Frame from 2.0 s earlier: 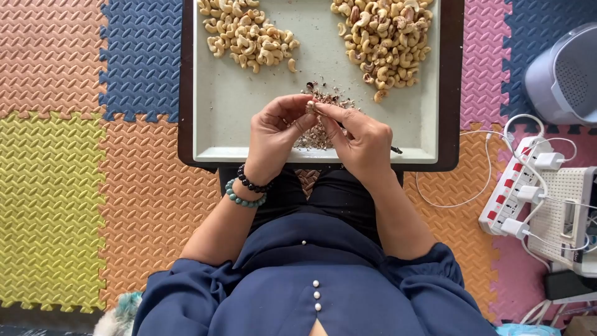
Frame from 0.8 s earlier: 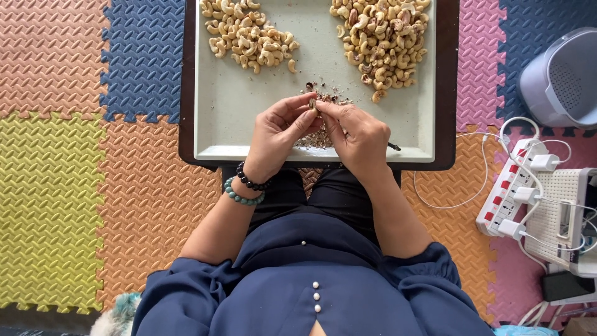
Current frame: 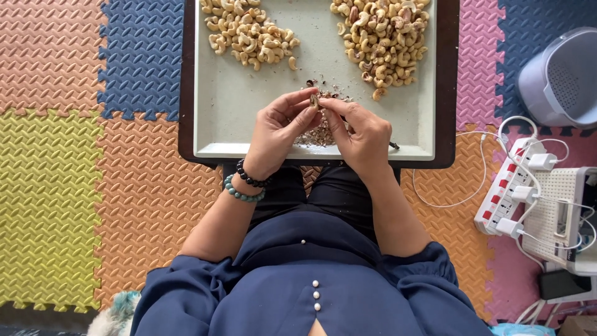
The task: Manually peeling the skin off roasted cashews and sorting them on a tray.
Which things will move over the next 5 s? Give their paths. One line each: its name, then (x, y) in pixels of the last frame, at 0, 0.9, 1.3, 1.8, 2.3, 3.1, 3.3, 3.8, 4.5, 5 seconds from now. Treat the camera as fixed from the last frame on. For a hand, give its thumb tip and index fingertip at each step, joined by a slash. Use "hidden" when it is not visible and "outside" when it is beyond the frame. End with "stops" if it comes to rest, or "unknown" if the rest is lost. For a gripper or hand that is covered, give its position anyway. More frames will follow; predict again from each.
left hand: (312, 110)/(312, 89) (310, 107)/(311, 91) (310, 106)/(311, 90) (311, 109)/(313, 94) (311, 111)/(314, 95) (310, 114)/(315, 99) (309, 115)/(315, 102) (308, 111)/(311, 95) (312, 116)/(313, 100) (311, 113)/(308, 94)

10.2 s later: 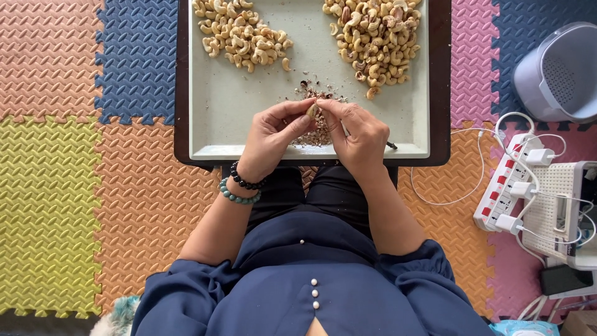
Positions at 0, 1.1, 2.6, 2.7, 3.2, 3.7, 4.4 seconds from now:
left hand: (306, 117)/(310, 102) (308, 116)/(309, 100) (305, 108)/(306, 91) (305, 109)/(307, 90) (309, 115)/(311, 98) stops

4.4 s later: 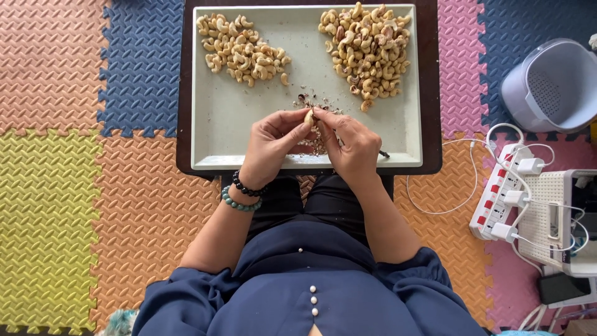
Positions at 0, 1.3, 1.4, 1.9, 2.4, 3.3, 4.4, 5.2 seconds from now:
left hand: (308, 125)/(307, 112) (304, 123)/(307, 107) (300, 119)/(305, 103) (305, 124)/(308, 109) (305, 125)/(306, 109) (307, 123)/(304, 106) (291, 112)/(305, 120) (296, 116)/(309, 122)
right hand: (318, 120)/(314, 113) (326, 117)/(318, 111) (323, 119)/(322, 104) (316, 124)/(315, 109) (315, 125)/(313, 108) (316, 124)/(311, 113) (312, 130)/(304, 126) (314, 131)/(308, 125)

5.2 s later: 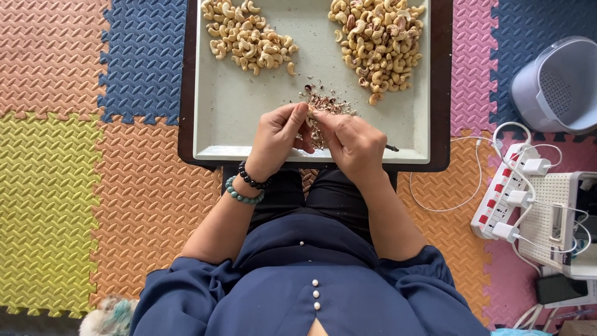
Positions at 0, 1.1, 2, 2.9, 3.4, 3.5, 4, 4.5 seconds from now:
small black-handled peeling knife: (353, 132) (352, 132) (353, 133) (393, 129) (406, 120) (406, 117) (353, 130) (349, 131)
plump pale cashew: (310, 111) (313, 109) (312, 107) (260, 93) (231, 84) stops
small golden cashew: (375, 98) (375, 98) (375, 98) (375, 98) (382, 95) (388, 91) (322, 104) (306, 106)
left hand: (302, 105)/(315, 112) (312, 117)/(312, 98) (314, 117)/(311, 101) (281, 66)/(285, 57) (362, 100)/(369, 86) (357, 98)/(370, 83) (314, 120)/(313, 98) (313, 121)/(311, 99)
right hand: (320, 121)/(314, 115) (323, 116)/(318, 108) (327, 114)/(319, 108) (378, 108)/(377, 95) (394, 108)/(395, 93) (397, 107)/(397, 88) (326, 115)/(322, 100) (319, 119)/(318, 104)

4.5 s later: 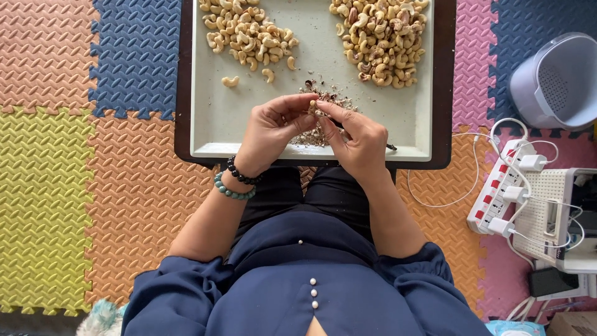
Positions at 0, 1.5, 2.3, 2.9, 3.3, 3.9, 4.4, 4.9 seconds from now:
left hand: (314, 119)/(311, 97) (312, 116)/(309, 95) (308, 115)/(312, 100) stops

